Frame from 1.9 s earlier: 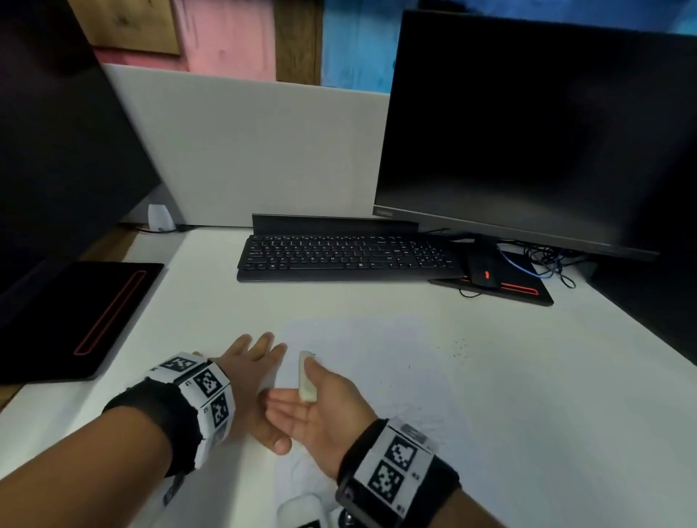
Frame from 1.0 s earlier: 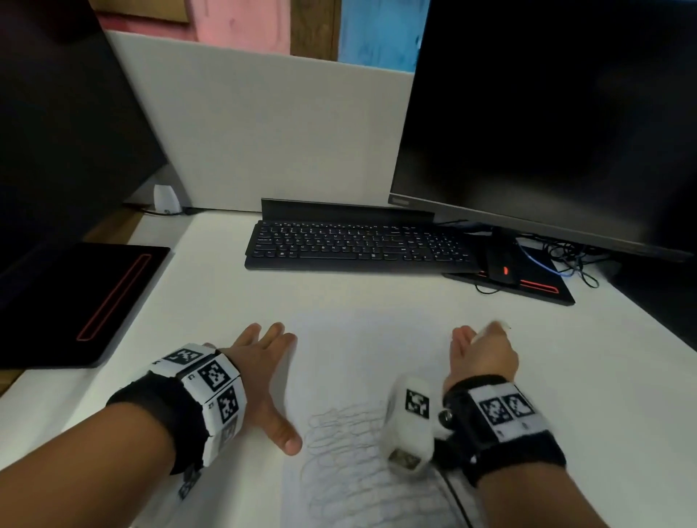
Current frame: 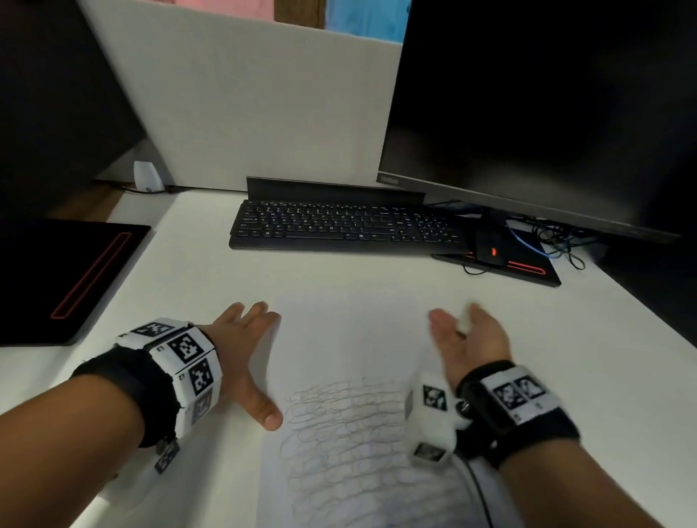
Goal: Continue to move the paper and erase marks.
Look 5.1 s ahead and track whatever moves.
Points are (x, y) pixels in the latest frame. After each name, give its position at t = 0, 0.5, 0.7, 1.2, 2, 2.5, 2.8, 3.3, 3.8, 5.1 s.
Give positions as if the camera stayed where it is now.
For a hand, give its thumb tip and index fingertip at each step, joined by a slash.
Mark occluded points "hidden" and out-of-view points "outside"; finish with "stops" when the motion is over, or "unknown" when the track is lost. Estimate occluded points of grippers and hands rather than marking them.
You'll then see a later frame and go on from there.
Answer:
white eraser: (465, 319) (335, 340) (305, 352) (289, 345) (295, 338) (292, 362) (297, 361) (299, 369) (300, 360) (318, 344)
left hand: (271, 428)/(275, 311) (277, 417)/(283, 310) (276, 423)/(287, 310) (277, 422)/(287, 309) (277, 422)/(293, 312) (279, 421)/(295, 317) (279, 421)/(288, 311) (279, 423)/(287, 311) (280, 420)/(289, 311) (282, 418)/(287, 309)
right hand: (466, 303)/(455, 302) (342, 341)/(326, 330) (302, 346)/(292, 345) (290, 340)/(292, 341) (286, 348)/(286, 347) (286, 368)/(284, 365) (291, 364)/(290, 361) (299, 369)/(298, 366) (290, 357)/(296, 356) (311, 342)/(313, 346)

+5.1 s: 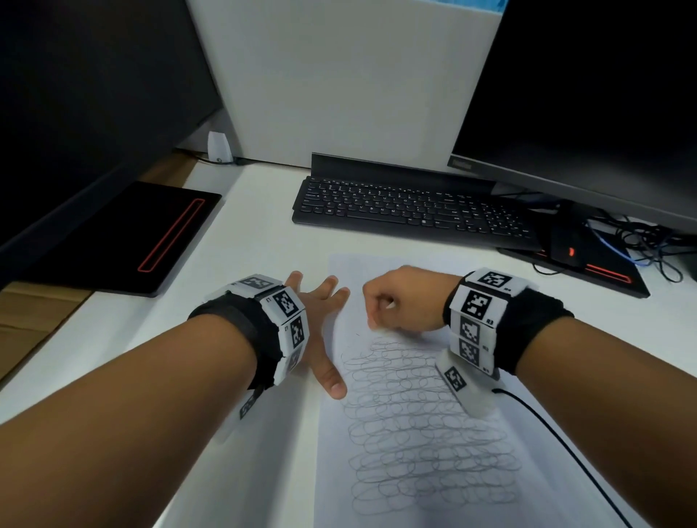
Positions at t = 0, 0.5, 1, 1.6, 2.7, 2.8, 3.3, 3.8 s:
white eraser: (378, 326) (379, 330) (380, 334) (378, 332) (382, 333) (390, 314) (392, 328) (392, 335)
left hand: (339, 393)/(347, 287) (376, 388)/(379, 283) (373, 389)/(377, 287) (377, 387)/(385, 294) (373, 389)/(373, 286) stops
right hand: (371, 322)/(373, 327) (369, 314)/(376, 318) (372, 334)/(374, 337) (368, 336)/(369, 339) (373, 341)/(375, 341) (376, 325)/(377, 327) (381, 335)/(383, 335) (382, 341)/(384, 341)

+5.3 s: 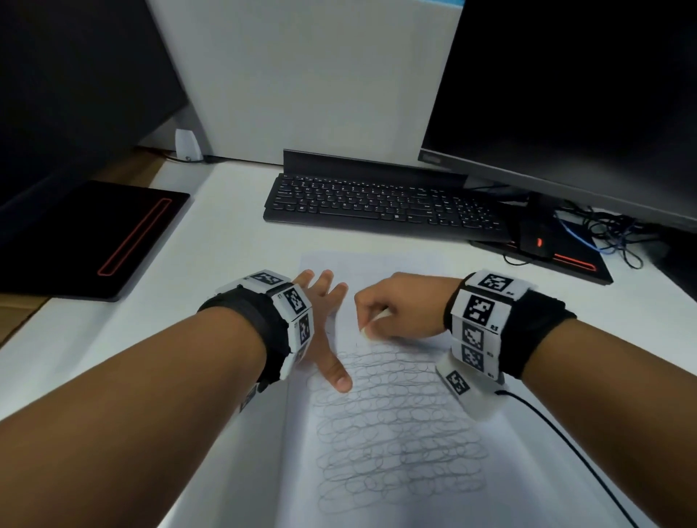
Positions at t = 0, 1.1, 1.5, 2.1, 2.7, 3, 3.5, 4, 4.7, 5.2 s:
white eraser: (374, 321) (380, 313) (375, 330) (385, 314) (389, 307) (389, 308) (389, 328) (393, 322) (397, 317) (398, 307)
left hand: (344, 386)/(345, 280) (375, 384)/(374, 288) (375, 385)/(372, 292) (375, 383)/(372, 286) (376, 383)/(370, 284) (376, 383)/(370, 284) (374, 383)/(370, 285) (374, 382)/(367, 284) (374, 383)/(368, 282) (401, 383)/(395, 286)
right hand: (363, 326)/(364, 328) (375, 321)/(370, 325) (367, 338)/(363, 338) (378, 324)/(374, 324) (383, 322)/(381, 322) (380, 324)/(379, 322) (384, 339)/(379, 337) (391, 335)/(384, 334) (395, 330)/(390, 328) (397, 312)/(396, 309)

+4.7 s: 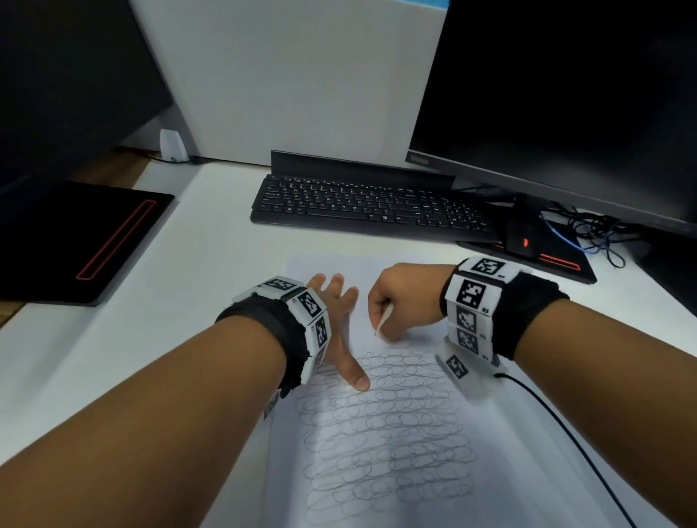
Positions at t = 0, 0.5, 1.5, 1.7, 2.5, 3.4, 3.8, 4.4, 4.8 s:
white eraser: (384, 318) (386, 308) (388, 314) (391, 318) (397, 330) (404, 330) (412, 311) (412, 312) (415, 327)
left hand: (362, 385)/(356, 284) (389, 384)/(383, 287) (388, 385)/(386, 292) (387, 387)/(382, 292) (390, 387)/(376, 285) (388, 385)/(373, 283) (388, 385)/(373, 283) (394, 377)/(376, 306) (427, 393)/(403, 296)
right hand: (383, 332)/(378, 330) (385, 313)/(384, 310) (387, 325)/(382, 326) (391, 333)/(386, 332) (396, 342)/(389, 339) (404, 348)/(397, 340) (411, 332)/(405, 324) (413, 328)/(409, 323) (415, 344)/(409, 337)

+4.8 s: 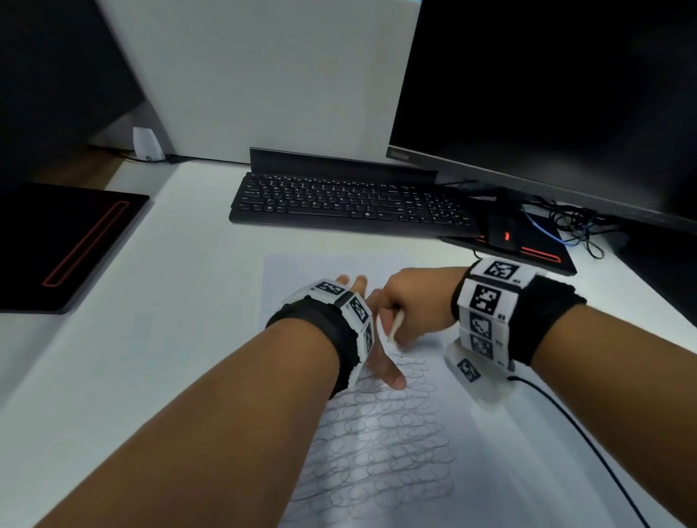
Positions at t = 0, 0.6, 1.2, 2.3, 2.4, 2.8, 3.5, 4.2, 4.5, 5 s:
white eraser: (396, 324) (400, 329) (407, 326) (408, 317) (408, 316) (319, 319) (284, 349) (298, 325) (305, 320) (306, 344)
left hand: (409, 390)/(386, 294) (399, 384)/(389, 290) (397, 386)/(391, 291) (324, 384)/(325, 283) (284, 383)/(290, 274) (270, 400)/(279, 288) (275, 403)/(288, 299) (275, 402)/(280, 289) (276, 402)/(276, 287) (279, 402)/(275, 286)
right hand: (396, 342)/(391, 335) (401, 345)/(397, 338) (406, 344)/(403, 337) (407, 326)/(406, 320) (409, 326)/(409, 320) (315, 331)/(311, 328) (278, 362)/(277, 359) (295, 341)/(296, 338) (301, 337)/(302, 336) (304, 360)/(303, 357)

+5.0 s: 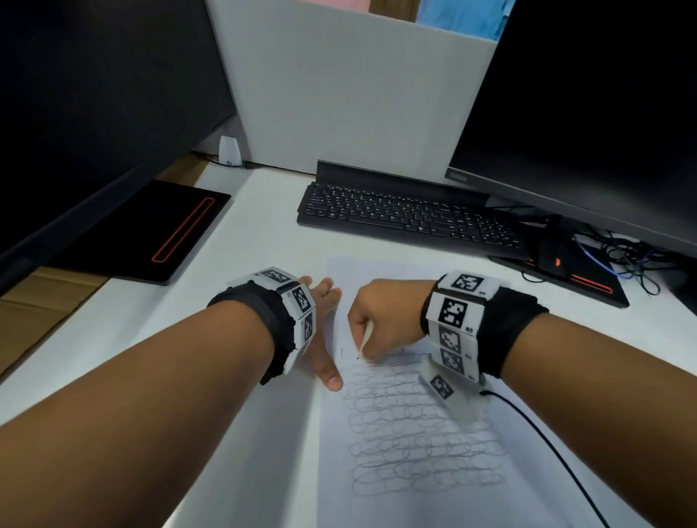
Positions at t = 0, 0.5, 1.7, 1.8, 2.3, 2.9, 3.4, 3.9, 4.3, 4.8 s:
white eraser: (366, 336) (372, 318) (383, 342) (389, 317) (385, 343) (392, 344) (399, 322) (404, 312) (401, 339) (408, 321)
left hand: (338, 385)/(337, 283) (368, 386)/(376, 292) (364, 386)/(373, 293) (364, 386)/(371, 292) (363, 388)/(371, 294) (364, 388)/(368, 291) (363, 387)/(368, 293) (374, 387)/(367, 304) (400, 388)/(405, 308) (400, 390)/(399, 297)
right hand: (363, 351)/(363, 348) (370, 327)/(368, 326) (379, 352)/(377, 352) (381, 333)/(381, 332) (380, 354)/(376, 354) (389, 358)/(385, 357) (394, 339)/(392, 337) (398, 325)/(399, 323) (400, 353)/(395, 351) (401, 337)/(400, 335)

